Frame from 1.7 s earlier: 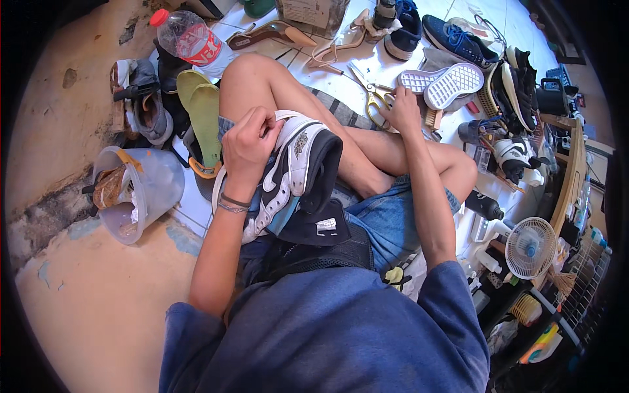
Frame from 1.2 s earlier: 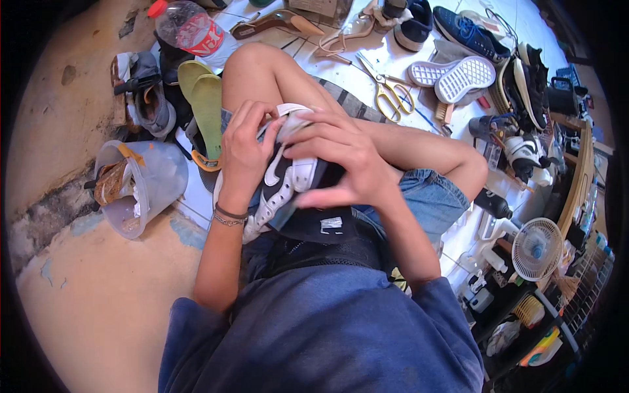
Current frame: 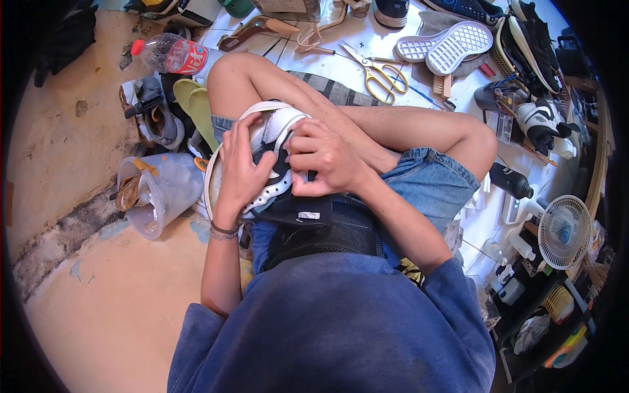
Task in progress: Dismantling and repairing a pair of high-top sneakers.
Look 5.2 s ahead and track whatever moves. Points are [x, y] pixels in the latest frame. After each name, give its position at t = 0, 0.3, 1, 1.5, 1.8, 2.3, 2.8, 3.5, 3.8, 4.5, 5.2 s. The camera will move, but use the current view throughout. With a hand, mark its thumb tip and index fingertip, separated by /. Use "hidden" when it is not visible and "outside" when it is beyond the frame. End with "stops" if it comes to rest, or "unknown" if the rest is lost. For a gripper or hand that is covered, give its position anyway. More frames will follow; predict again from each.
black and white high-top sneaker: [273, 165] [276, 165] [290, 163] stops
gold-handled scissors: [371, 68] [371, 68] [372, 68] [380, 67] [372, 118] [358, 111] [351, 114] [345, 110] [349, 105] [349, 95] [340, 110]
left hand: [270, 153]/[258, 116] [273, 130]/[259, 112] [298, 129]/[264, 111] [307, 133]/[271, 112] [309, 141]/[268, 116] [314, 145]/[271, 117] [316, 143]/[272, 114] unknown
right hand: [298, 177]/[299, 167] [305, 176]/[307, 170] [380, 82]/[391, 67] [388, 86]/[398, 77] [380, 161]/[404, 117] [360, 153]/[396, 113] [350, 154]/[396, 118] [346, 133]/[389, 109] [354, 129]/[389, 98] [351, 126]/[383, 92] [336, 147]/[375, 104]

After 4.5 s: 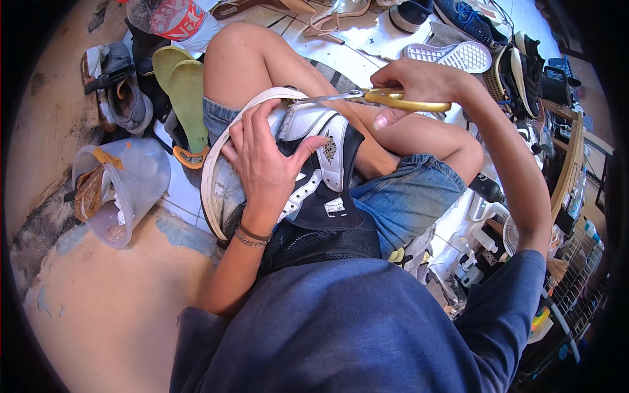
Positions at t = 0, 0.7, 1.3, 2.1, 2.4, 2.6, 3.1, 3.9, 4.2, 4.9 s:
black and white high-top sneaker: [299, 165] [298, 167] [298, 168] [297, 169] [300, 175] [293, 169] [276, 172] [280, 171] [266, 148] [422, 186]
gold-handled scissors: [369, 95] [361, 111] [372, 108] [381, 74] stops
right hand: [375, 131]/[402, 98] [363, 153]/[397, 111] [369, 151]/[405, 104] [379, 87]/[388, 76] [307, 152]/[331, 107] [292, 130]/[305, 127] [294, 149]/[318, 129] [290, 154]/[304, 107] [249, 195]/[249, 173] [418, 218]/[439, 166]

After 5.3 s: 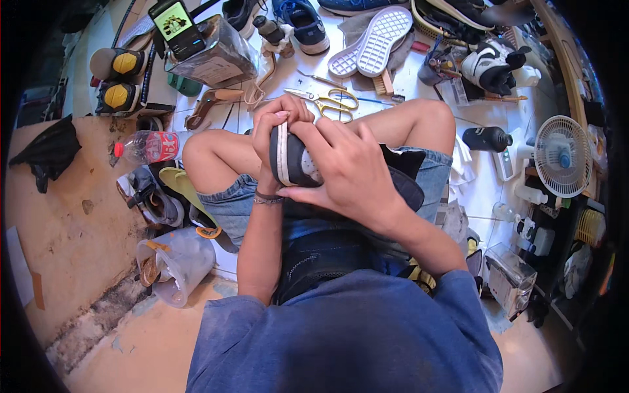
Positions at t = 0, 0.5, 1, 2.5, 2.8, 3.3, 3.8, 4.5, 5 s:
black and white high-top sneaker: [319, 167] [303, 151] [293, 162] [300, 163] [299, 162] [305, 164] [304, 161] [277, 186] [304, 180]
left hand: [283, 112]/[288, 125] [270, 109]/[279, 122] [268, 139]/[278, 144] [255, 105]/[266, 129] [260, 113]/[272, 134] [257, 112]/[269, 133] [274, 126]/[262, 112] [237, 140]/[246, 135] [270, 169]/[263, 173]
right hand: [292, 193]/[297, 129] [283, 177]/[295, 136] [274, 185]/[288, 155] [262, 168]/[294, 154] [269, 169]/[298, 162] [267, 166]/[294, 151] [304, 130]/[289, 106] [259, 112]/[274, 114] [290, 120]/[290, 123]

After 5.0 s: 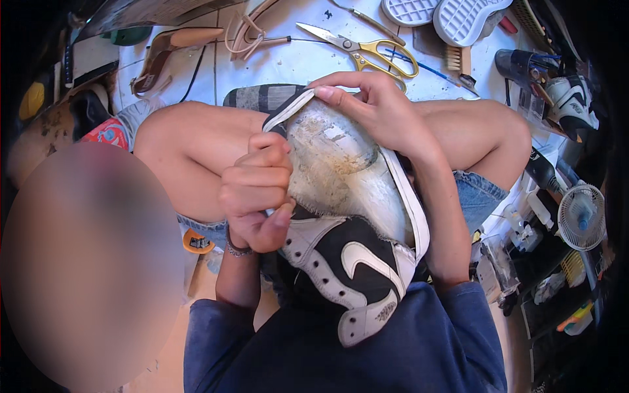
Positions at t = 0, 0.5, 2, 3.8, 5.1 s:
black and white high-top sneaker: [349, 226] [347, 270] [346, 272] [341, 268] [359, 267]
gold-handled scissors: [360, 48] [360, 48] [431, 115] [389, 171] [364, 40]
left hand: [296, 211]/[280, 206] [316, 274]/[285, 261] [289, 251]/[289, 232] [294, 253]/[295, 238] [313, 279]/[301, 269]
right hand: [318, 94]/[313, 91] [303, 147]/[303, 115] [421, 153]/[412, 109] [396, 229]/[451, 176] [310, 167]/[311, 163]

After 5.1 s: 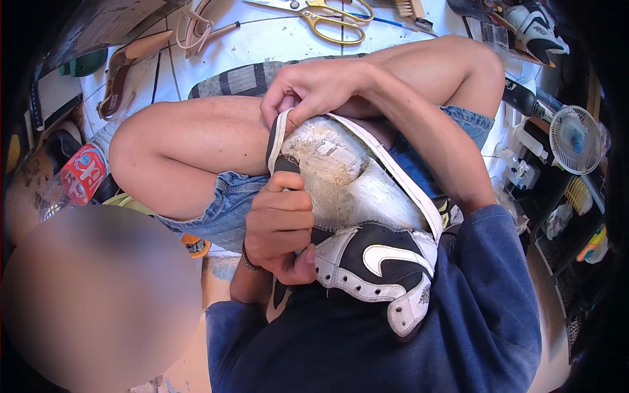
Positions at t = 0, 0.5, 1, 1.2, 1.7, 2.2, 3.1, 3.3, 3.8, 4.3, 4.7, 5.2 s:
black and white high-top sneaker: [359, 226] [379, 217] [411, 275] [418, 302] [396, 263] [383, 243] [284, 215] [273, 205] [288, 234] [294, 224] [307, 256] [310, 252]
left hand: [312, 248]/[297, 240] [353, 233]/[326, 233] [339, 304]/[353, 208] [370, 310]/[369, 268] [371, 335]/[337, 330] [363, 304]/[329, 299] [143, 205]/[186, 219] [139, 191]/[184, 209] [175, 268]/[210, 249] [172, 224]/[207, 230] [211, 276]/[227, 248] [196, 277]/[205, 236]
right hand: [284, 137]/[285, 134] [316, 137]/[316, 123] [375, 292]/[382, 246] [391, 346]/[400, 281] [397, 343]/[415, 296] [363, 302]/[369, 275] [210, 189]/[217, 194] [216, 171]/[218, 177] [230, 228]/[240, 220] [253, 185]/[253, 192] [238, 227]/[243, 219] [254, 263]/[238, 213]

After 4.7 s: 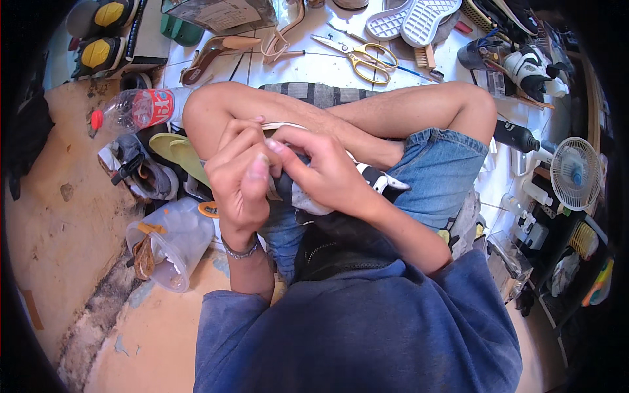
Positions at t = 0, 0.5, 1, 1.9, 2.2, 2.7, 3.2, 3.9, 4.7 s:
black and white high-top sneaker: [314, 192] [318, 185] [299, 148] [310, 166] [329, 175] [347, 143] [379, 149] [391, 144] [391, 176]
left hand: [247, 151]/[257, 166] [236, 148]/[245, 153] [248, 62]/[260, 95] [208, 53]/[234, 89] [218, 49]/[241, 85] [321, 104]/[298, 67] [369, 63]/[367, 56] [415, 59]/[400, 64] [405, 63]/[382, 73]
right hand: [272, 151]/[275, 159] [272, 187]/[274, 149] [274, 125]/[295, 125] [327, 163]/[350, 174] [353, 180]/[374, 191] [354, 113]/[355, 101] [371, 124]/[389, 108] [408, 142]/[415, 154] [419, 209]/[423, 219]

